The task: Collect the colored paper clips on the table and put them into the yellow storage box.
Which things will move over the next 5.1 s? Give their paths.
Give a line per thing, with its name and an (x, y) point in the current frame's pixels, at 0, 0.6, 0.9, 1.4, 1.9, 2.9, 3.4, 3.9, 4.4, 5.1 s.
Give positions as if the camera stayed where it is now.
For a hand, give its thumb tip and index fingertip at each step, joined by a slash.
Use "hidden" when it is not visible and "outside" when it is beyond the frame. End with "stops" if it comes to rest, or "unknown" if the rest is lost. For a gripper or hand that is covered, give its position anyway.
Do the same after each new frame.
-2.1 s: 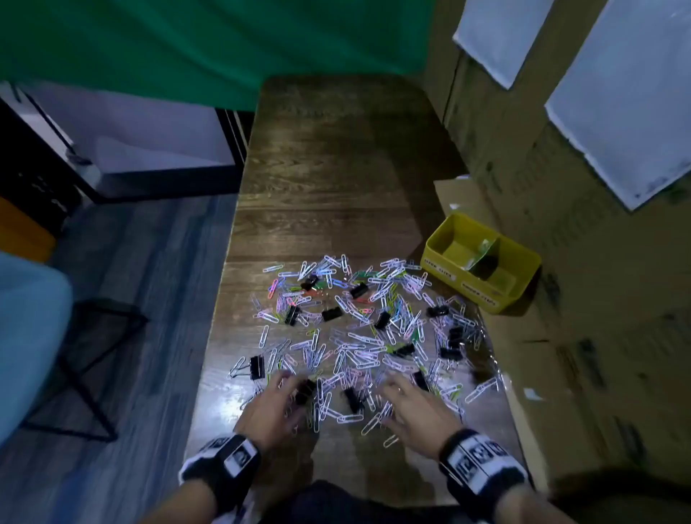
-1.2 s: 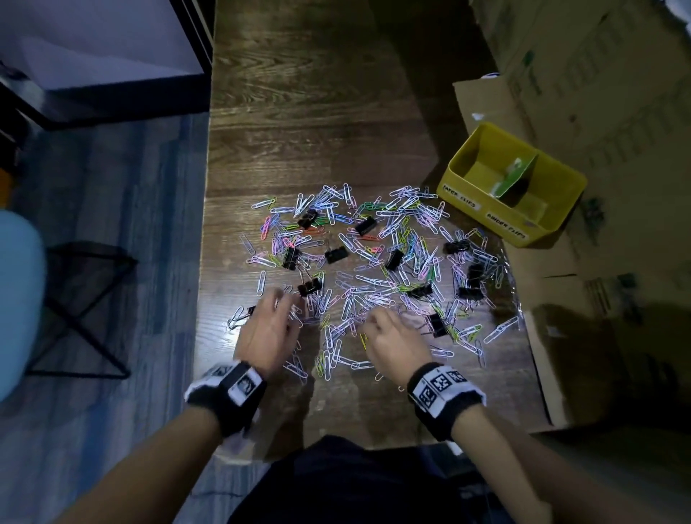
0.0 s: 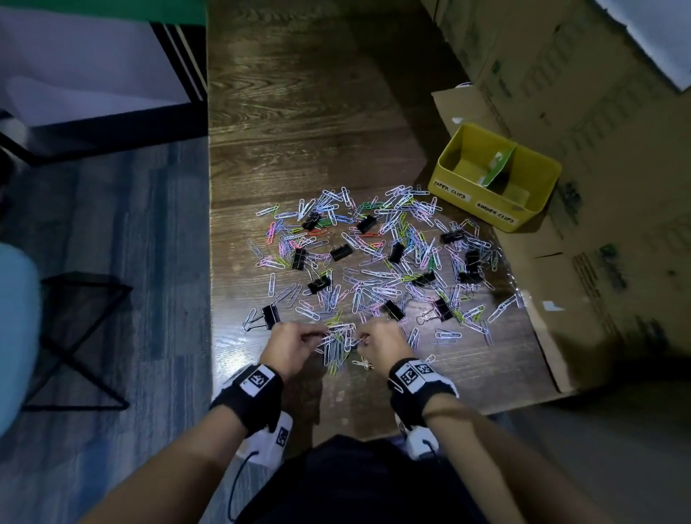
bunch of colored paper clips: (339, 342) (441, 203) (500, 121) (481, 136) hidden hidden hidden hidden hidden hidden
bunch of colored paper clips: hidden hidden hidden hidden hidden hidden (355, 340) (356, 344) (355, 340) (439, 195)
left hand: (319, 339)/(328, 328) (404, 197)/(410, 181) (481, 135)/(487, 124) (443, 158)/(456, 153) (377, 234)/(384, 233) (353, 350)/(352, 320) (347, 363)/(341, 325) (349, 356)/(357, 322) (329, 338)/(340, 332) (420, 199)/(419, 178)
right hand: (361, 344)/(353, 335) (456, 227)/(465, 209) (520, 114)/(534, 95) (484, 132)/(487, 122) (463, 177)/(461, 171) (412, 368)/(417, 360) (384, 357)/(374, 334) (372, 350)/(360, 325) (372, 342)/(370, 334) (463, 222)/(463, 213)

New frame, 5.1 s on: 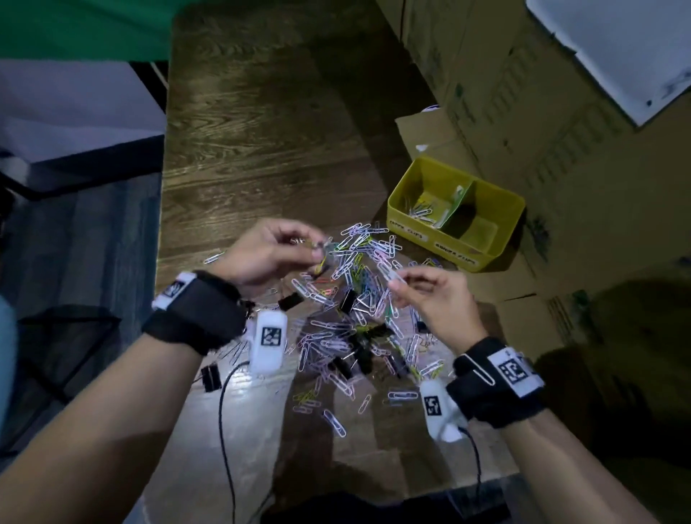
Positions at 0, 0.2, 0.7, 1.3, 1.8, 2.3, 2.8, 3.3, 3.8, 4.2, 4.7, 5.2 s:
black binder clip: hidden hidden hidden (260, 342) (287, 335) (294, 291) stops
black binder clip: (211, 377) (210, 378) (209, 380) (208, 382) (209, 343) (206, 274) stops
bunch of colored paper clips: (356, 261) (420, 190) (416, 202) hidden hidden hidden hidden hidden hidden hidden hidden hidden
bunch of colored paper clips: hidden hidden hidden hidden hidden hidden (259, 361) (245, 368) (261, 367) (259, 372) (254, 362) (357, 251)
left hand: (327, 272)/(327, 246) (396, 184)/(402, 170) (402, 200)/(408, 192) (212, 368)/(212, 344) (205, 358)/(210, 333) (195, 313)/(216, 288) (238, 375)/(248, 354) (220, 381)/(214, 354) (255, 381)/(257, 346) (241, 383)/(247, 380) (237, 372)/(231, 359) (338, 241)/(340, 226)
right hand: (391, 286)/(390, 277) (438, 219)/(441, 210) (416, 202)/(422, 195) (266, 347)/(249, 335) (288, 333)/(274, 324) (269, 345)/(235, 309) (281, 334)/(257, 302) (267, 392)/(260, 346) (267, 387)/(265, 346) (278, 376)/(274, 358) (273, 352)/(276, 345) (369, 265)/(373, 256)

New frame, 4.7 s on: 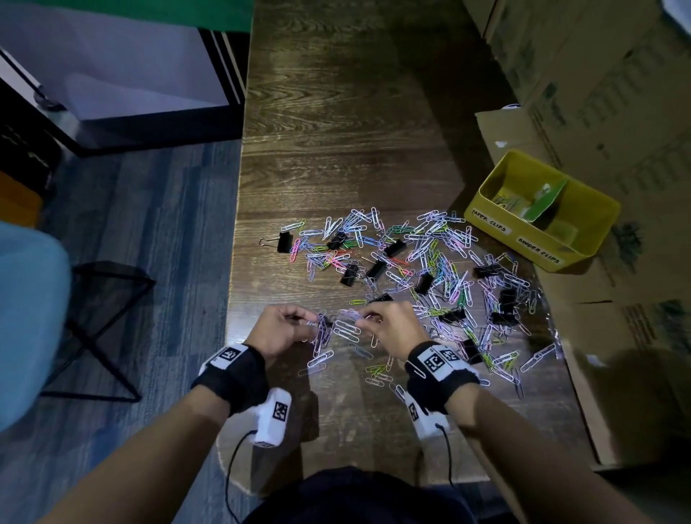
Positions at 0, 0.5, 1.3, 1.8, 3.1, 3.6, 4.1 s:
bunch of colored paper clips: (337, 328) (477, 227) (511, 197) hidden hidden hidden hidden
left hand: (318, 336)/(315, 323) (456, 217)/(463, 201) (467, 195)/(476, 193) (340, 327)/(334, 318) (357, 366)/(357, 317) (356, 366)/(362, 346) (341, 352)/(346, 339)
right hand: (358, 321)/(359, 316) (489, 243)/(495, 234) (506, 198)/(499, 188) (380, 385)/(385, 384) (370, 371)/(368, 324) (380, 359)/(370, 353) (386, 349)/(383, 352)

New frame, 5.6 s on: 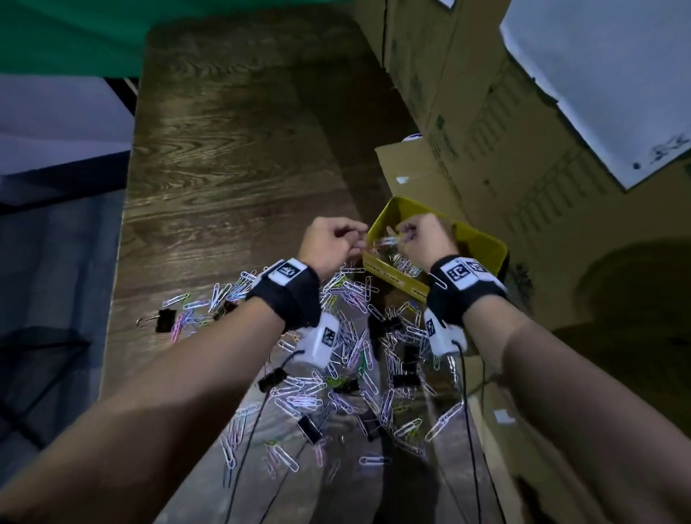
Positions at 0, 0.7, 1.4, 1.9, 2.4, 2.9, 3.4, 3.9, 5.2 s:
black binder clip: (272, 379) (272, 379) (272, 379) (272, 379) (272, 379) (272, 379) (272, 379) hidden (270, 407)
black binder clip: (344, 386) (344, 386) (344, 386) (344, 386) (344, 386) (344, 386) (344, 386) (344, 386) (354, 373)
bunch of colored paper clips: hidden hidden (251, 435) (246, 445) (247, 442) (241, 438) (296, 371) (424, 242) hidden
left hand: (352, 236)/(366, 232) (215, 407)/(235, 398) (232, 477)/(250, 416) (229, 459)/(244, 442) (225, 494)/(226, 485) (226, 455)/(227, 454) (264, 356)/(264, 353) (401, 243)/(404, 245) (280, 421)/(278, 405)
right hand: (401, 244)/(393, 234) (375, 252)/(372, 236) (261, 462)/(251, 436) (252, 465)/(259, 437) (262, 468)/(264, 451) (276, 442)/(273, 439) (317, 398)/(319, 379) (425, 255)/(426, 241) (354, 377)/(345, 364)

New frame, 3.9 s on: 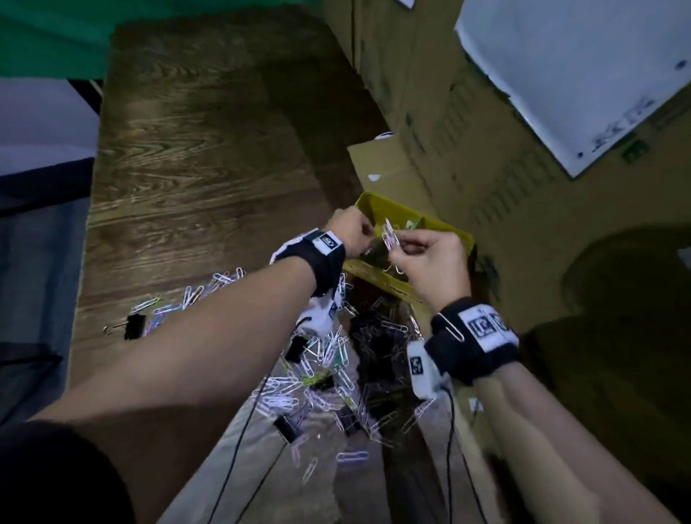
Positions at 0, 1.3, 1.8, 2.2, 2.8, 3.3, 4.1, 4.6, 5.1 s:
black binder clip: (286, 429) (286, 429) (286, 429) (358, 416) (371, 397) (382, 386) (454, 376) stops
black binder clip: hidden (245, 408) (222, 383) stops
black binder clip: (348, 420) (348, 420) (348, 420) (348, 420) (348, 420) (348, 420) (348, 420) (361, 407) (398, 380)
black binder clip: (321, 382) (328, 369) (366, 383) hidden hidden hidden hidden hidden hidden
left hand: (371, 239)/(374, 240) (254, 422)/(251, 406) (322, 439)/(316, 415) (331, 436)/(332, 407) (373, 436)/(369, 398) (367, 420)/(368, 401) (390, 463)/(412, 436) (317, 481)/(342, 462) (302, 478)/(312, 434)
right hand: (391, 248)/(392, 235) (327, 373)/(319, 361) (350, 391)/(345, 375) (365, 415)/(359, 411) (382, 404)/(372, 401) (401, 391)/(390, 374) (469, 353)/(456, 349) (351, 424)/(342, 389) (395, 398)/(390, 372)

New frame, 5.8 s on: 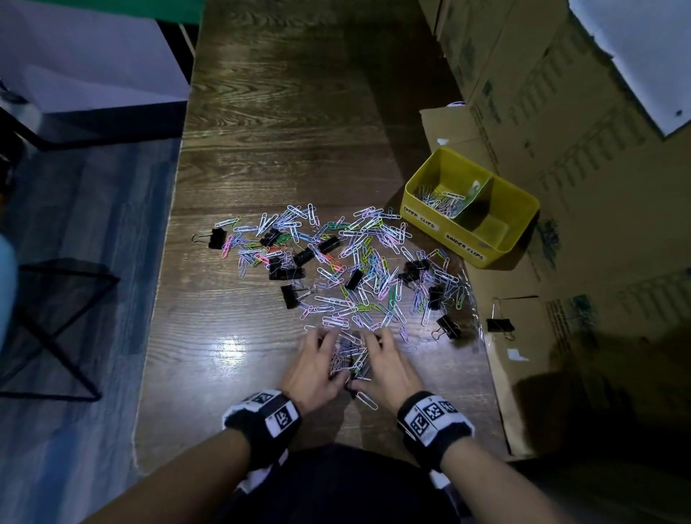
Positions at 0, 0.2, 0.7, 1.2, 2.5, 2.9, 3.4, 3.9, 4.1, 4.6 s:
bunch of colored paper clips: (349, 357) (346, 360) (343, 346) (363, 288) (426, 198) hidden hidden hidden hidden hidden
bunch of colored paper clips: hidden hidden hidden hidden hidden (353, 341) (353, 345) (353, 348) (356, 350) (375, 308)
left hand: (346, 371)/(339, 328) (338, 378)/(339, 339) (331, 353)/(334, 339) (341, 292)/(342, 292) (346, 326)/(355, 317) (335, 383)/(344, 355) (346, 379)/(344, 321) (343, 364)/(346, 357) (339, 353)/(344, 351) (344, 319)/(347, 309)
right hand: (349, 385)/(359, 331) (347, 388)/(353, 337) (365, 356)/(356, 350) (396, 305)/(394, 295) (436, 200)/(420, 185) (382, 341)/(379, 333) (357, 388)/(386, 329) (366, 357)/(363, 346) (376, 353)/(373, 352) (405, 319)/(410, 303)

